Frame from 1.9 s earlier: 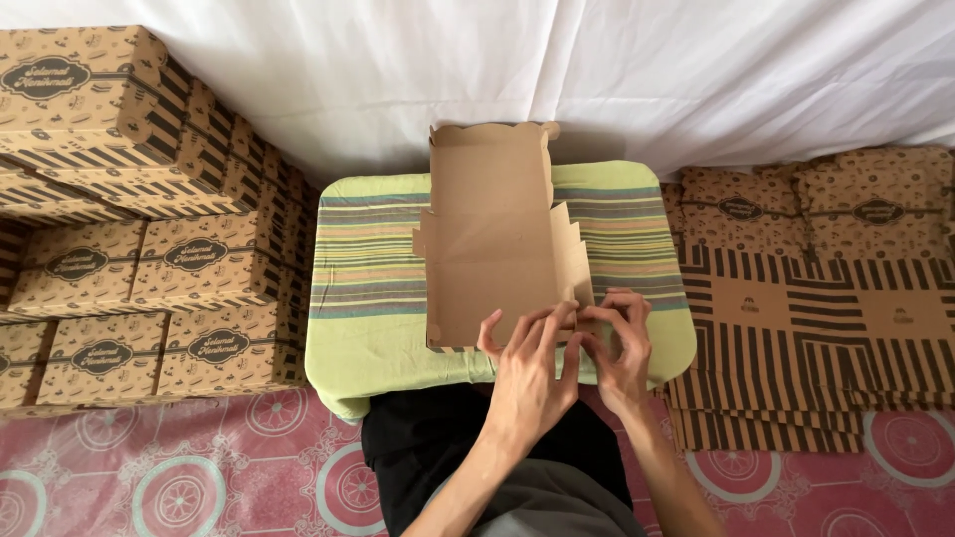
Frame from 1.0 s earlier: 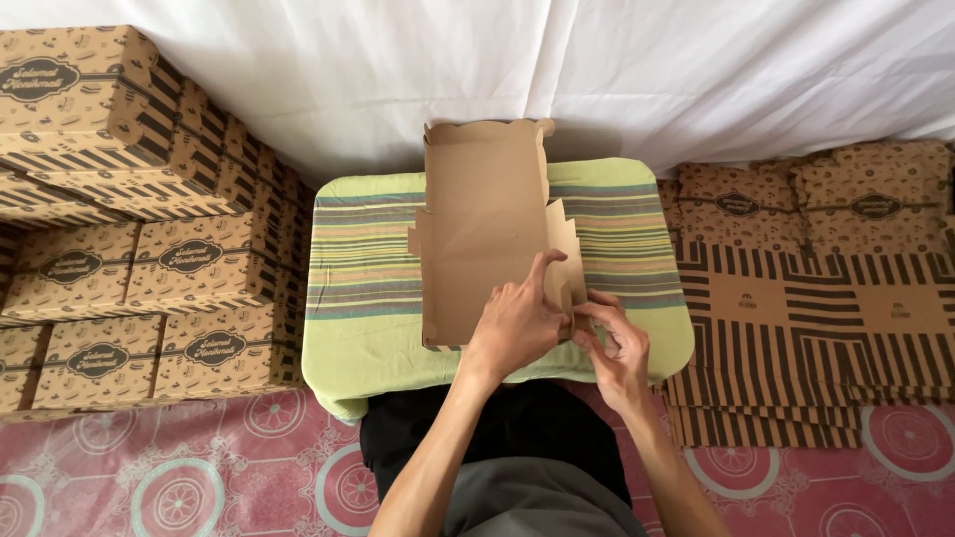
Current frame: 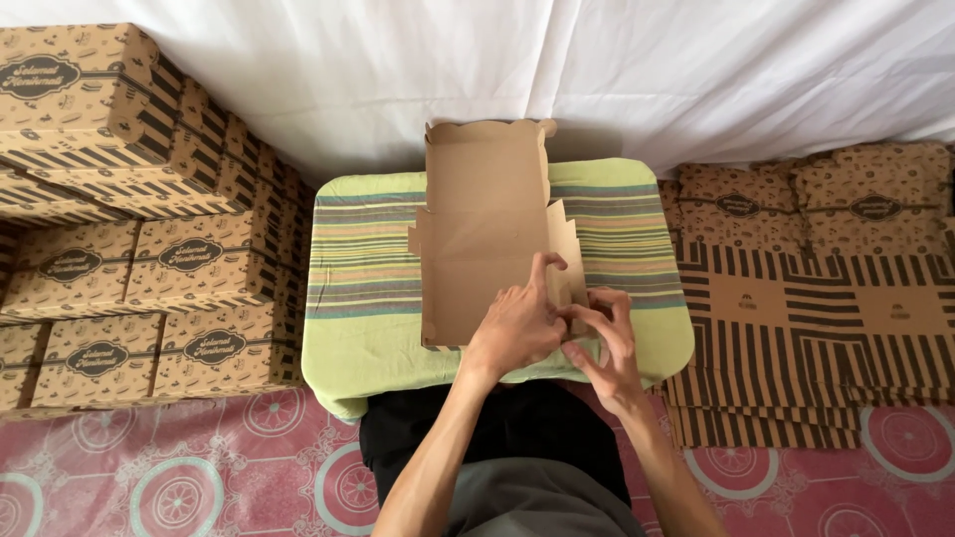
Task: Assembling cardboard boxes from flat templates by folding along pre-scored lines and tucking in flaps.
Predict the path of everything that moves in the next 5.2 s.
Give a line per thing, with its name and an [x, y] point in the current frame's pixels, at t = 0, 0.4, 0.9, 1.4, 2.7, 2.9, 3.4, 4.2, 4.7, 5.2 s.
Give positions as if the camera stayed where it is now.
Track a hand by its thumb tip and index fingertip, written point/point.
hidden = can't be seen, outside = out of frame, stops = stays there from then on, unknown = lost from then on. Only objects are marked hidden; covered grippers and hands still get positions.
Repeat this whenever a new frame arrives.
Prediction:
brown cardboard box with striped sides: [489, 237] [486, 238] [485, 238] [492, 238] [492, 247] [490, 247] [492, 211] [496, 221] [491, 227] [494, 229]
left hand: [553, 324]/[557, 271] [546, 318]/[549, 276] [540, 328]/[541, 296] [435, 309]/[407, 251] [432, 290]/[419, 221] [443, 287]/[423, 223] [430, 210]/[441, 205] [428, 224]/[448, 215] [429, 227]/[455, 215] [434, 231]/[457, 220]
right hand: [561, 343]/[559, 316] [563, 339]/[560, 320] [554, 343]/[554, 323] [554, 344]/[558, 336] [560, 277]/[579, 216] [558, 277]/[574, 220] [542, 225]/[543, 201] [565, 215]/[554, 207] [563, 216]/[560, 202] [573, 222]/[565, 216]

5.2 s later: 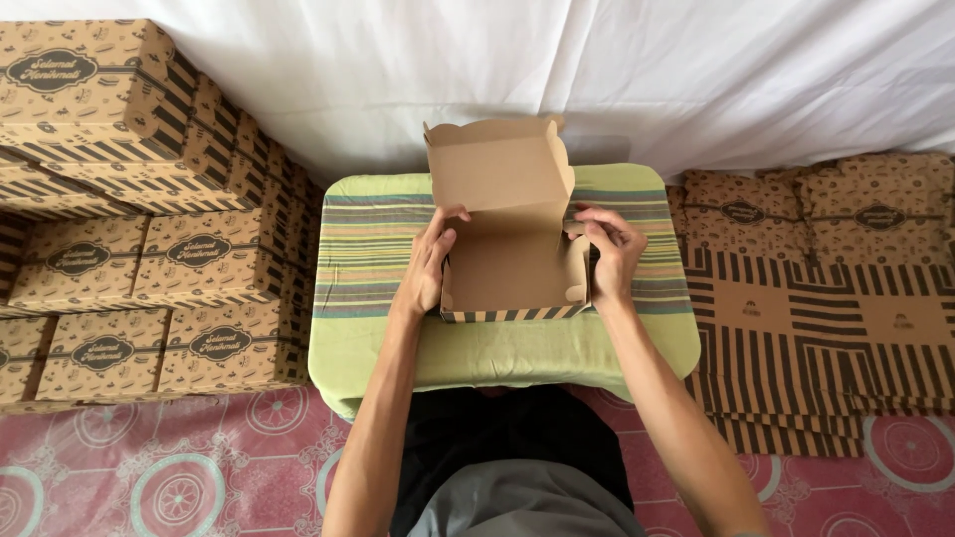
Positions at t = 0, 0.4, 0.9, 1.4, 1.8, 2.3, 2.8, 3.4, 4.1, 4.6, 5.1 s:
left hand: [446, 230]/[469, 219] [448, 234]/[469, 224] [452, 232]/[470, 225] [458, 228]/[470, 218] [506, 222]/[499, 208] [558, 225]/[549, 223] [560, 234]/[553, 232] [564, 220]/[558, 225] [554, 229]/[555, 229] [553, 230]/[553, 237] [548, 232]/[544, 241]

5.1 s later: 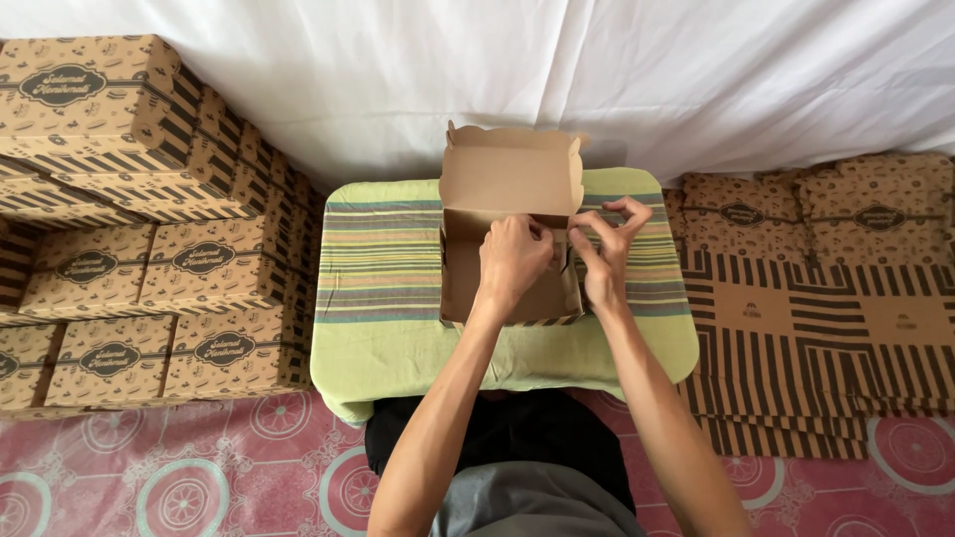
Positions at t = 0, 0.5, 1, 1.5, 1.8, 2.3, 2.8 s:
left hand: [544, 236]/[540, 245] [550, 244]/[539, 259] [484, 220]/[484, 210] [435, 232]/[438, 219] [430, 238]/[430, 219] [444, 243]/[430, 228] [444, 241]/[433, 229]
right hand: [568, 227]/[575, 235] [557, 230]/[559, 236] [564, 226]/[569, 248] [559, 229]/[564, 217] [497, 222]/[479, 202] [464, 234]/[444, 225] [463, 235]/[449, 227]

